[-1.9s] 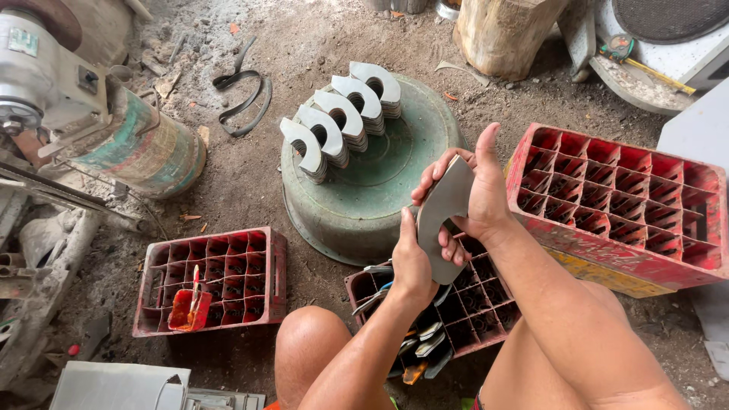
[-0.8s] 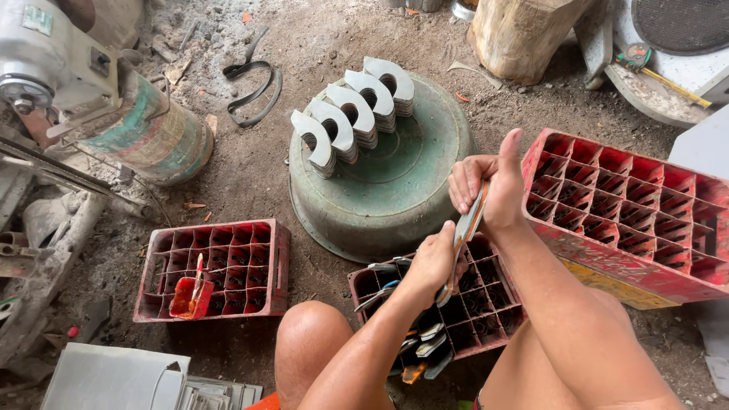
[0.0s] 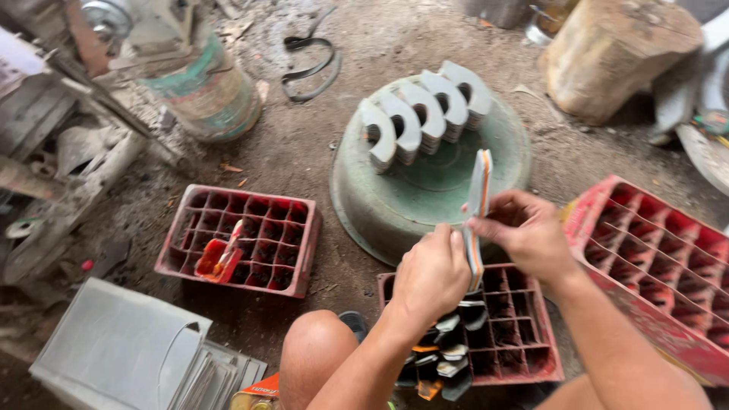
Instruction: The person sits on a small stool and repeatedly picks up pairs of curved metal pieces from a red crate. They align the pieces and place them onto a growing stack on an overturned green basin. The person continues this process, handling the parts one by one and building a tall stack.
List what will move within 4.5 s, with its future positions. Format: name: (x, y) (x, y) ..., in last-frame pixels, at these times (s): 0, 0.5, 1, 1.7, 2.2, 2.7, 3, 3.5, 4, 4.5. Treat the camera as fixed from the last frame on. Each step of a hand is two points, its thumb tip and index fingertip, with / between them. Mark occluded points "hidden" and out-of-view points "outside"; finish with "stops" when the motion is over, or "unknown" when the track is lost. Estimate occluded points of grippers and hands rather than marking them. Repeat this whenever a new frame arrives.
gray curved metal plate: (477, 216) (385, 117) (380, 123) (382, 144) stops
left hand: (454, 232)/(451, 243) (430, 256)/(405, 259) (434, 263)/(409, 261) (379, 245)/(362, 243) (381, 299)/(380, 301) (379, 310)/(378, 306) (381, 315)/(380, 306) (385, 320)/(384, 308) stops
right hand: (473, 222)/(476, 210) (382, 126)/(391, 115) (379, 124)/(387, 111) (428, 197)/(433, 193) (408, 325)/(405, 318) (403, 335)/(397, 329) (399, 323)/(397, 317) (398, 334)/(395, 319) stops

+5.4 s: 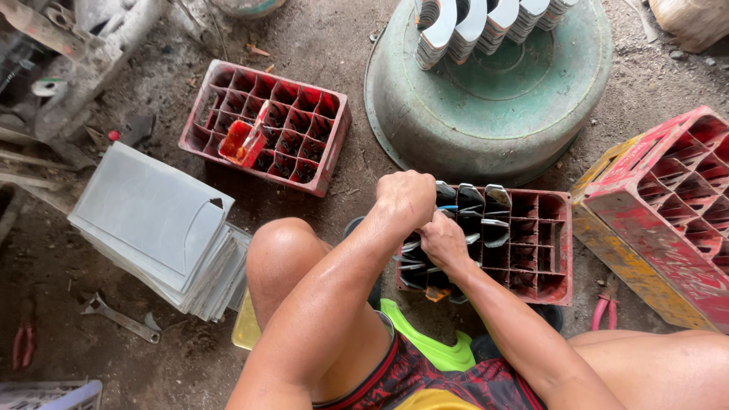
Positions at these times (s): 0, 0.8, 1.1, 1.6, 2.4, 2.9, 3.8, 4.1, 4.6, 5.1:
orange curved plate: hidden hidden hidden hidden hidden hidden hidden (412, 244) (584, 230) (700, 219)
gray curved metal plate: hidden hidden hidden hidden hidden hidden hidden hidden (556, 230) (672, 210)
gray curved metal plate: hidden hidden hidden hidden hidden hidden (386, 265) (388, 245) (515, 159) (547, 209)
left hand: (424, 209)/(420, 202) (433, 202)/(418, 195) (431, 196)/(418, 190) (420, 196)/(409, 190) (438, 194)/(427, 192) (408, 239)/(408, 232) (389, 240)/(388, 251) (418, 223)/(403, 245) (486, 165)/(478, 151) (613, 194)/(595, 170)
right hand: (417, 228)/(411, 223) (418, 244)/(409, 236) (418, 251)/(407, 243) (418, 243)/(409, 237) (393, 242)/(399, 248) (401, 249)/(402, 258) (402, 264)/(402, 230) (415, 253)/(425, 222) (557, 219)/(554, 184) (658, 219)/outside

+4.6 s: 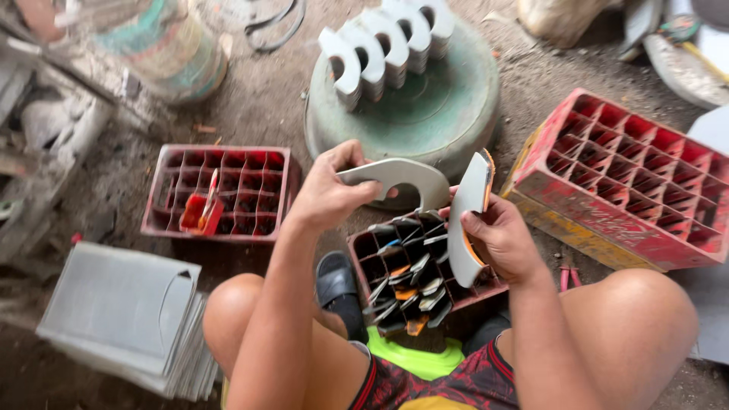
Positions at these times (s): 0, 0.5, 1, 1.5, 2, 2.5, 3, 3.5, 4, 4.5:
orange curved plate: (483, 216) (536, 186) (511, 187) (522, 182) (517, 189) (514, 180) (502, 191) (516, 187) (498, 197) (503, 199)
gray curved metal plate: (462, 222) (516, 185) (503, 181) (508, 181) (504, 183) (505, 176) (497, 188) (505, 186) (490, 191) (494, 188)
gray curved metal plate: (401, 174) (431, 209) (453, 215) (451, 221) (469, 197) (479, 207) (452, 230) (458, 229) (451, 221) (485, 221)
left hand: (379, 185)/(371, 175) (471, 184)/(459, 167) (493, 212)/(491, 205) (490, 210)/(489, 204) (514, 209)/(501, 151) (500, 204)/(507, 165) (494, 212)/(495, 212) (500, 211)/(493, 212) (493, 204)/(486, 206) (485, 221)/(492, 171)
right hand: (457, 214)/(452, 184) (510, 194)/(556, 100) (514, 194)/(530, 124) (521, 188)/(536, 140) (519, 188)/(523, 138) (512, 182)/(517, 140) (487, 203)/(519, 120) (494, 192)/(530, 125) (506, 188)/(512, 128) (504, 185)/(507, 134)

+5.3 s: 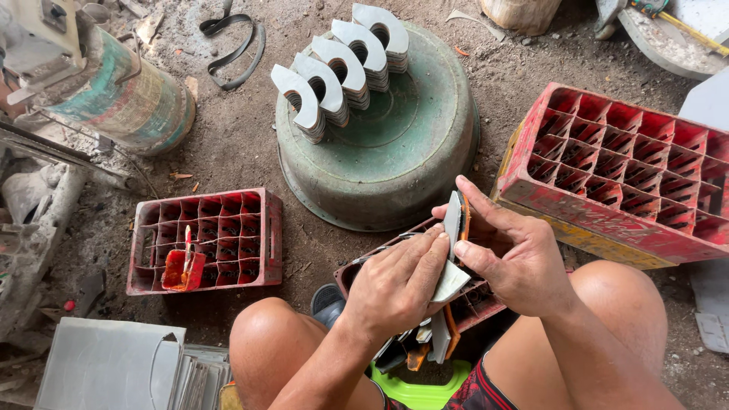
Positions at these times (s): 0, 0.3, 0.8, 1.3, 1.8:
orange curved plate: (462, 256) (475, 262) (462, 269) (466, 276) (496, 243)
gray curved metal plate: (450, 245) (460, 250) (449, 252) (436, 270) (402, 251)
gray curved metal plate: (447, 285) (445, 285) (442, 277) (424, 282) (341, 245)
left hand: (453, 280)/(443, 233) (467, 281)/(448, 229) (446, 269)/(446, 224) (435, 261)/(435, 228) (364, 219)/(374, 203)
right hand: (462, 245)/(460, 182) (471, 247)/(464, 184) (463, 246)/(461, 186) (476, 248)/(474, 191) (517, 199)/(501, 170)

